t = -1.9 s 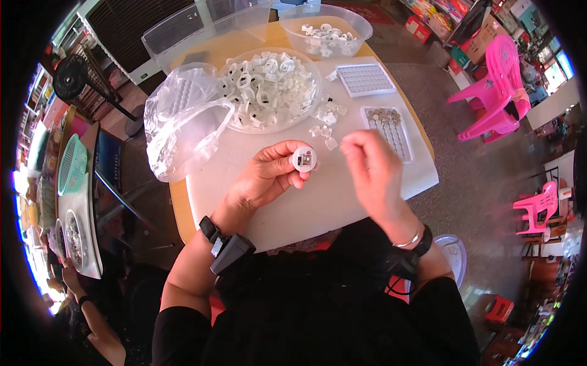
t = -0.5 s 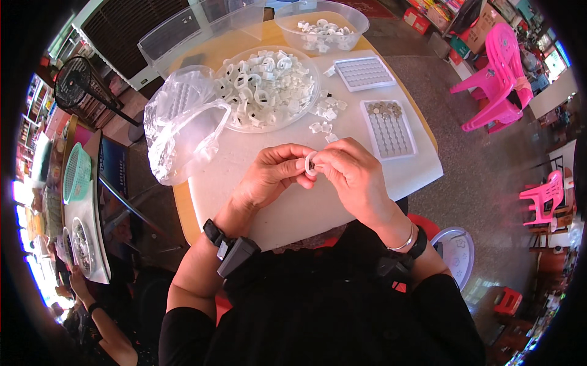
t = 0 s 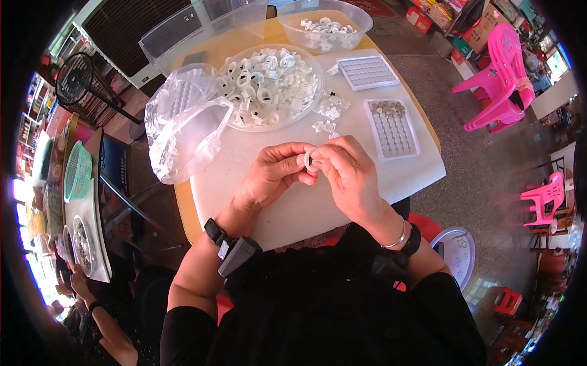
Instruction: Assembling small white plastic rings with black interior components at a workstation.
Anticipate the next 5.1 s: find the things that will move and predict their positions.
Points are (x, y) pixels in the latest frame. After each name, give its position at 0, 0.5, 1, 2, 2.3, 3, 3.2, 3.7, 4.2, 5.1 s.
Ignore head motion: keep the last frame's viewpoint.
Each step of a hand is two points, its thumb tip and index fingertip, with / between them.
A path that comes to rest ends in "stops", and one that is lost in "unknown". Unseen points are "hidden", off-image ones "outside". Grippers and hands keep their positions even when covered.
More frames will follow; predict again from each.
white plastic ring with black interior: (311, 160) (312, 156) (314, 157) (311, 157) (310, 159) (313, 159) (313, 159) (314, 153) (312, 153) (302, 137)
small white plastic cover: (334, 135) (334, 135) (334, 135) (334, 135) (334, 135) (334, 135) (334, 135) (334, 135) (335, 139) (317, 160)
left hand: (300, 156)/(316, 150) (301, 151)/(316, 146) (304, 153)/(316, 148) (300, 154)/(314, 151) (301, 155)/(314, 151) (304, 155)/(315, 152) (304, 157)/(314, 153) (303, 150)/(314, 147) (299, 145)/(313, 143) (289, 138)/(303, 126)
right hand: (322, 156)/(319, 153) (324, 157)/(324, 149) (326, 161)/(323, 155) (317, 157)/(317, 154) (318, 158)/(316, 153) (320, 162)/(317, 149) (321, 161)/(317, 148) (323, 160)/(320, 146) (345, 144)/(343, 134) (342, 139)/(339, 135)

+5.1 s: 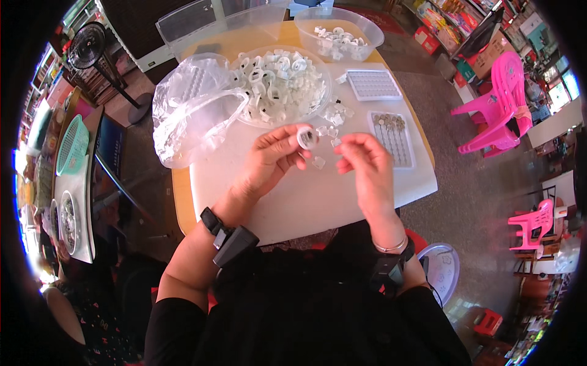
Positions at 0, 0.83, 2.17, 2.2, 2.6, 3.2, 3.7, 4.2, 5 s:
white plastic ring with black interior: (306, 138) (309, 137) (310, 141) (311, 142) (316, 153) (318, 154) (320, 149) (315, 155) (360, 31)
small white plastic cover: (318, 162) (330, 170) (324, 172) (325, 172) (322, 151) (319, 153) (320, 149) (314, 153) hidden
left hand: (295, 138)/(308, 128) (296, 136)/(310, 130) (297, 139)/(311, 132) (298, 140)/(311, 133) (305, 148)/(320, 141) (308, 154)/(323, 144) (314, 152)/(319, 142) (311, 158)/(316, 149) (319, 159)/(323, 152)
right hand: (345, 145)/(342, 141) (343, 168)/(337, 162) (340, 176)/(337, 171) (340, 175)/(338, 170) (334, 162)/(335, 153) (330, 160)/(332, 147) (327, 155)/(331, 147) (321, 158)/(324, 155) (361, 34)/(363, 29)

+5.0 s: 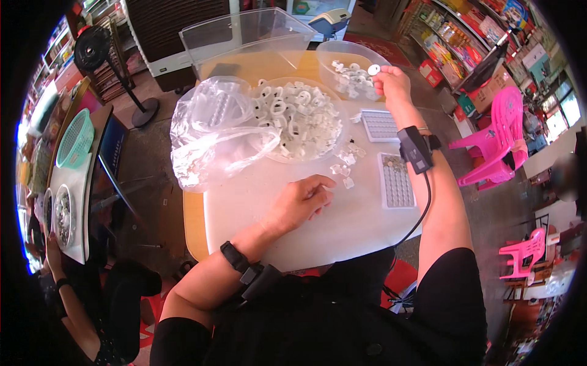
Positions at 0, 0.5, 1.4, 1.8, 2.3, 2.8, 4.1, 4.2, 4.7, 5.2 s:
white plastic ring with black interior: hidden hidden (332, 187) (321, 194) (324, 192) (326, 193) (331, 206) (332, 210) (327, 202) (332, 202)
small silver button battery: hidden hidden hidden hidden hidden (404, 176) (335, 207) (335, 209) hidden hidden
small silver button battery: hidden hidden hidden hidden hidden hidden hidden hidden (402, 185) (383, 191)
left hand: (329, 195)/(332, 187) (327, 190)/(331, 186) (321, 182)/(337, 180) (314, 187)/(326, 183) (316, 186)/(327, 185) (319, 186)/(328, 184) (324, 197)/(336, 197) (326, 203)/(337, 203) (319, 195)/(330, 192) (324, 194)/(336, 193)
right hand: (375, 73)/(377, 68) (294, 132)/(293, 114) (343, 187)/(344, 181) (342, 193)/(345, 187) (399, 178)/(396, 161) (409, 182)/(407, 179) (340, 207)/(343, 201) (338, 207)/(339, 200) (406, 187)/(406, 186) (387, 195)/(389, 193)

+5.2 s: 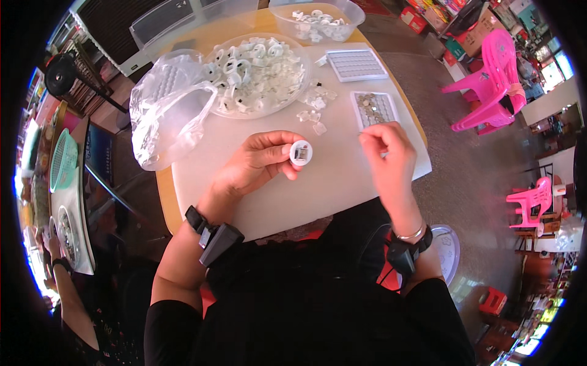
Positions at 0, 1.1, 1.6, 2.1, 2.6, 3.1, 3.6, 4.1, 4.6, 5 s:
white plastic ring with black interior: (301, 153) (299, 158) (299, 165) (297, 163) (297, 162) (299, 161) (296, 155) (297, 157) (297, 154) (298, 152)
small silver button battery: (360, 134) (303, 159) hidden hidden hidden hidden hidden hidden hidden hidden
left hand: (289, 145)/(304, 143) (290, 150)/(302, 150) (295, 157)/(303, 156) (292, 156)/(303, 156) (290, 154)/(302, 156) (293, 152)/(302, 155) (287, 147)/(300, 148) (287, 148)/(297, 149) (289, 148)/(297, 151) (287, 145)/(297, 145)
right hand: (365, 137)/(368, 135) (312, 155)/(313, 149) (310, 161)/(311, 160) (304, 160)/(311, 160) (302, 161)/(308, 158) (304, 157)/(306, 154) (307, 153)/(306, 144) (308, 160)/(303, 144) (304, 158)/(302, 144) (304, 157)/(304, 141)

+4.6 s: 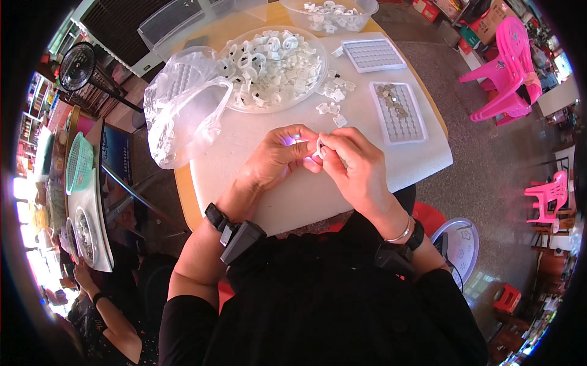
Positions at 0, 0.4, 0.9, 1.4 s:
left hand: (312, 142)/(320, 144) (310, 138)/(319, 138) (308, 134)/(319, 135) (306, 129)/(322, 128)
right hand: (327, 152)/(325, 137) (327, 150)/(326, 134) (325, 150)/(326, 142) (333, 134)/(330, 135)

